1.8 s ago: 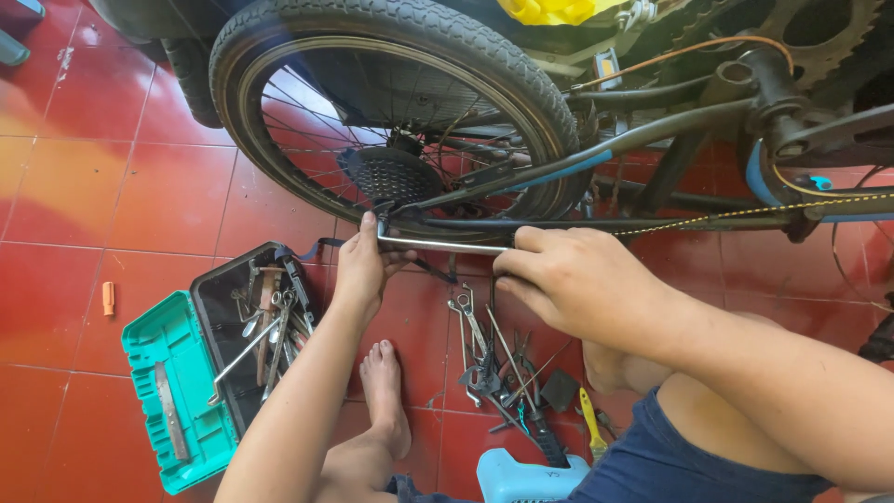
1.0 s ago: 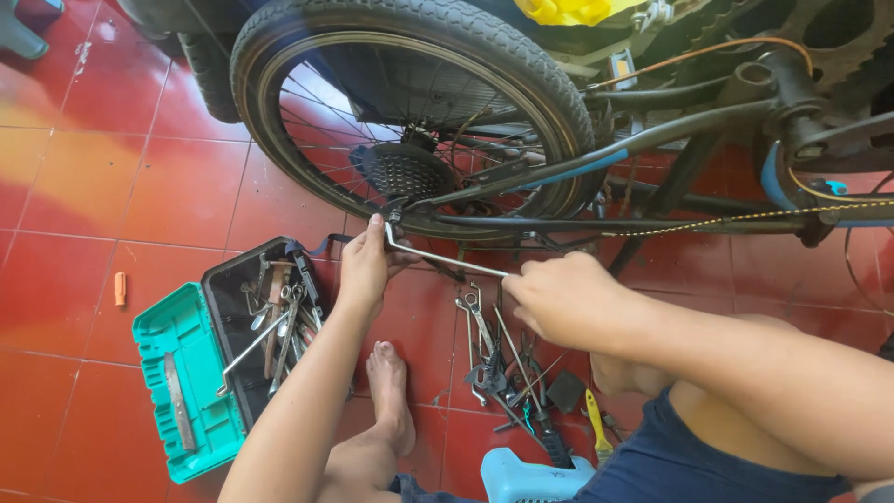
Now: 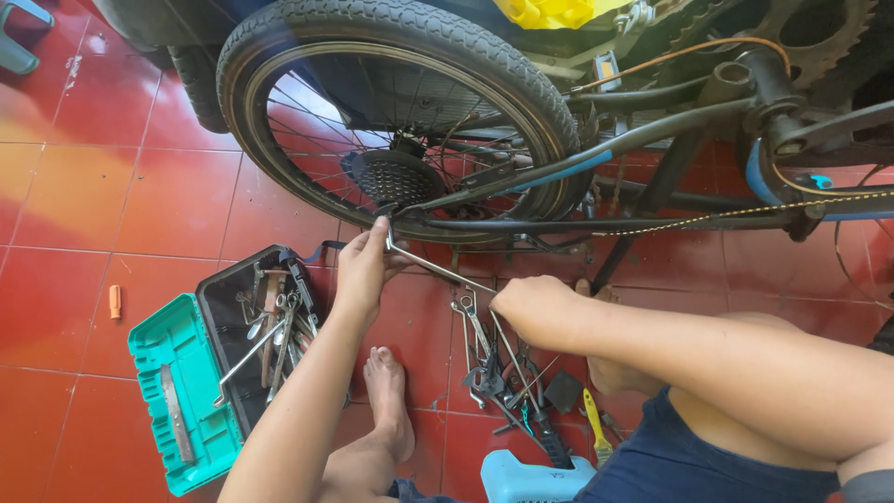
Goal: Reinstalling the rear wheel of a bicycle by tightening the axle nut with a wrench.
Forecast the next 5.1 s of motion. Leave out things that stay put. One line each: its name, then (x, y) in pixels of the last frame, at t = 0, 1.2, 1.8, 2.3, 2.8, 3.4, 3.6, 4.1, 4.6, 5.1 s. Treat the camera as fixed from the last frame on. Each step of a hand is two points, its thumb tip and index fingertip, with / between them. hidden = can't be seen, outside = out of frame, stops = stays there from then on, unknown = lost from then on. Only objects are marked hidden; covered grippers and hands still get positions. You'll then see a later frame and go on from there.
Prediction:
left hand: (382, 220)/(395, 234) (393, 242)/(399, 234) (391, 239)/(401, 232) (398, 242)/(396, 231) (389, 241)/(398, 236) (393, 238)/(399, 234) (397, 237)/(398, 231) (400, 249)/(397, 240) (378, 239)/(386, 238) (392, 237)/(394, 236)
right hand: (519, 327)/(519, 319) (524, 304)/(522, 295) (530, 320)/(532, 308) (524, 327)/(523, 322) (512, 316)/(521, 302) (525, 305)/(530, 291) (532, 308)/(526, 296) (526, 321)/(519, 315) (482, 303)/(497, 290) (494, 313)/(517, 305)

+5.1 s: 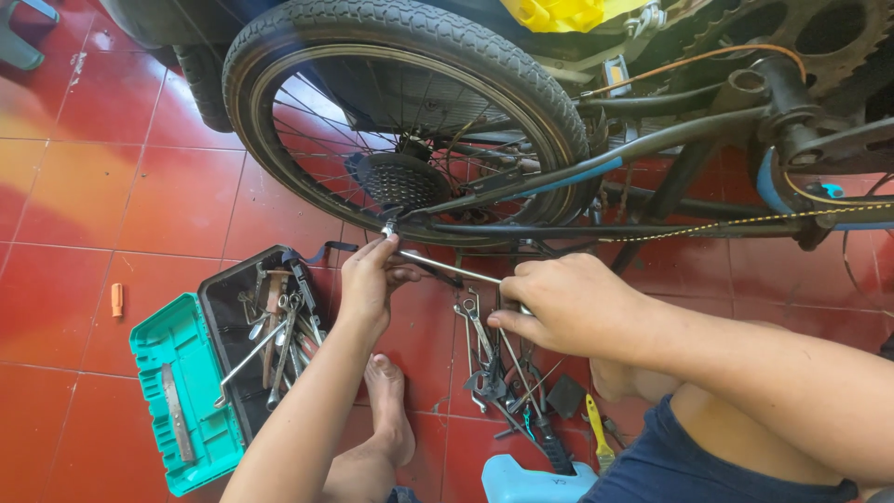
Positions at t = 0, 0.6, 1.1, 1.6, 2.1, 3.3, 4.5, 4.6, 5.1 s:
silver offset ring wrench: (455, 270) (458, 267) (457, 281) (462, 257) (463, 266) (463, 252) (453, 273) (454, 268) (459, 266)
right hand: (498, 317)/(521, 309) (514, 311)/(524, 305) (523, 338)/(537, 318) (514, 297)/(517, 281) (527, 307)/(525, 291) (526, 283)/(516, 267) (510, 328)/(507, 320) (503, 317)/(493, 305) (527, 308)/(518, 299)

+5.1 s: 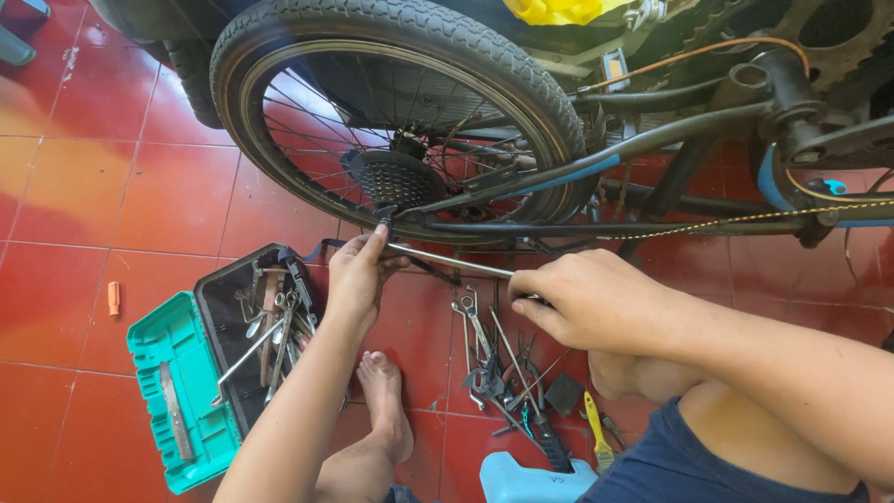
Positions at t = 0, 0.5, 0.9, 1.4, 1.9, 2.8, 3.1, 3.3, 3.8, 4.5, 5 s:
silver offset ring wrench: (455, 263) (451, 270) (447, 271) (457, 259) (452, 278) (455, 264) (451, 269) (454, 282) (457, 262) (453, 284) (458, 258)
left hand: (383, 228)/(389, 237) (395, 231)/(389, 230) (380, 236)/(387, 237) (384, 227)/(389, 235) (400, 243)/(390, 235) (389, 226)/(391, 230) (393, 229)/(387, 230) (390, 240)/(395, 240) (379, 225)/(389, 232) (397, 246)/(392, 240) (388, 228)/(390, 229)
right hand: (523, 305)/(514, 296) (525, 321)/(506, 298) (517, 329)/(519, 306) (529, 305)/(522, 290) (531, 338)/(517, 311) (525, 315)/(518, 290) (526, 321)/(519, 305) (526, 342)/(529, 325) (522, 314)/(524, 299) (520, 350)/(524, 331) (522, 310)/(521, 290)

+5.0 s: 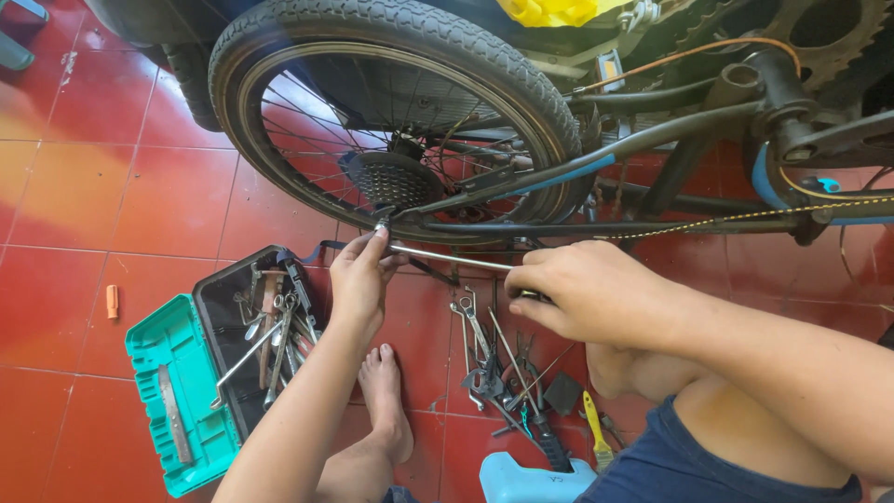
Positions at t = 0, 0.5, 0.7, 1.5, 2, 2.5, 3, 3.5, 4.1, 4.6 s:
silver offset ring wrench: (455, 260) (447, 276) (446, 285) (454, 264) (444, 281) (451, 258) (451, 270) (444, 273) (454, 261) (445, 285)
right hand: (519, 310)/(518, 291) (521, 346)/(513, 319) (516, 356)/(521, 335) (525, 312)/(525, 298) (516, 344)/(511, 327) (506, 300)/(505, 287) (526, 324)/(514, 303) (511, 339)/(515, 315) (522, 307)/(526, 293) (520, 355)/(510, 331)

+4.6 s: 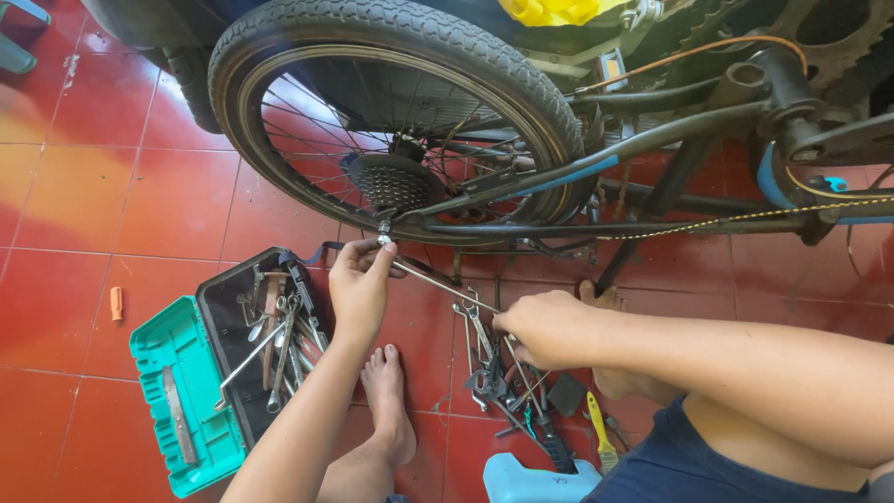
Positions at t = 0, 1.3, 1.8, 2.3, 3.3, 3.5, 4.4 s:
silver offset ring wrench: (447, 286) (448, 276) (449, 268) (464, 260) (456, 249) (455, 254) (444, 278)
right hand: (522, 356)/(512, 332) (519, 331)/(513, 314) (508, 332)/(515, 299) (529, 297)/(519, 249) (520, 274)/(519, 257) (508, 284)/(502, 273) (516, 353)/(501, 310)

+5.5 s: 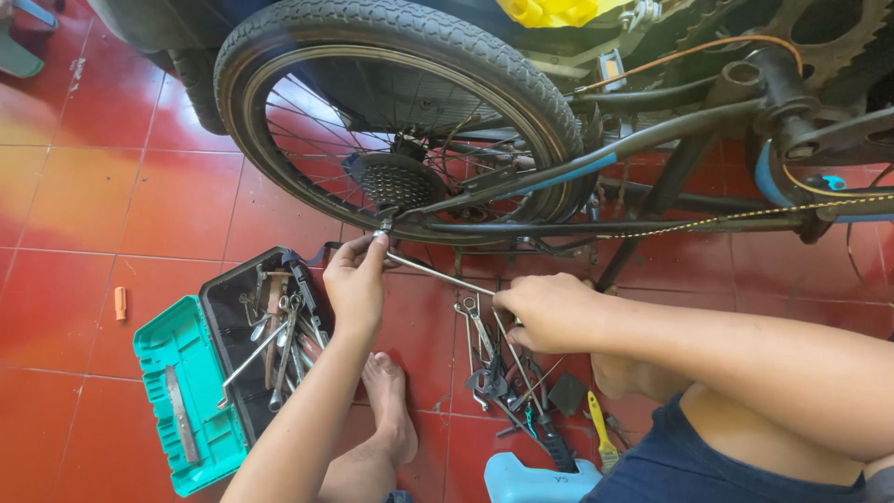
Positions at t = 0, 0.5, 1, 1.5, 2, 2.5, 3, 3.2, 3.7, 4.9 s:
silver offset ring wrench: (446, 277) (459, 254) (452, 275) (454, 264) (452, 268) (448, 272) (460, 257) (455, 265) (444, 277) (443, 288)
right hand: (511, 338)/(512, 319) (525, 293)/(517, 270) (527, 324)/(516, 316) (522, 308)/(513, 295) (528, 322)/(515, 301) (516, 331)/(516, 319) (529, 298)/(527, 290) (522, 313)/(519, 302) (508, 340)/(505, 323) (498, 357)/(497, 344)

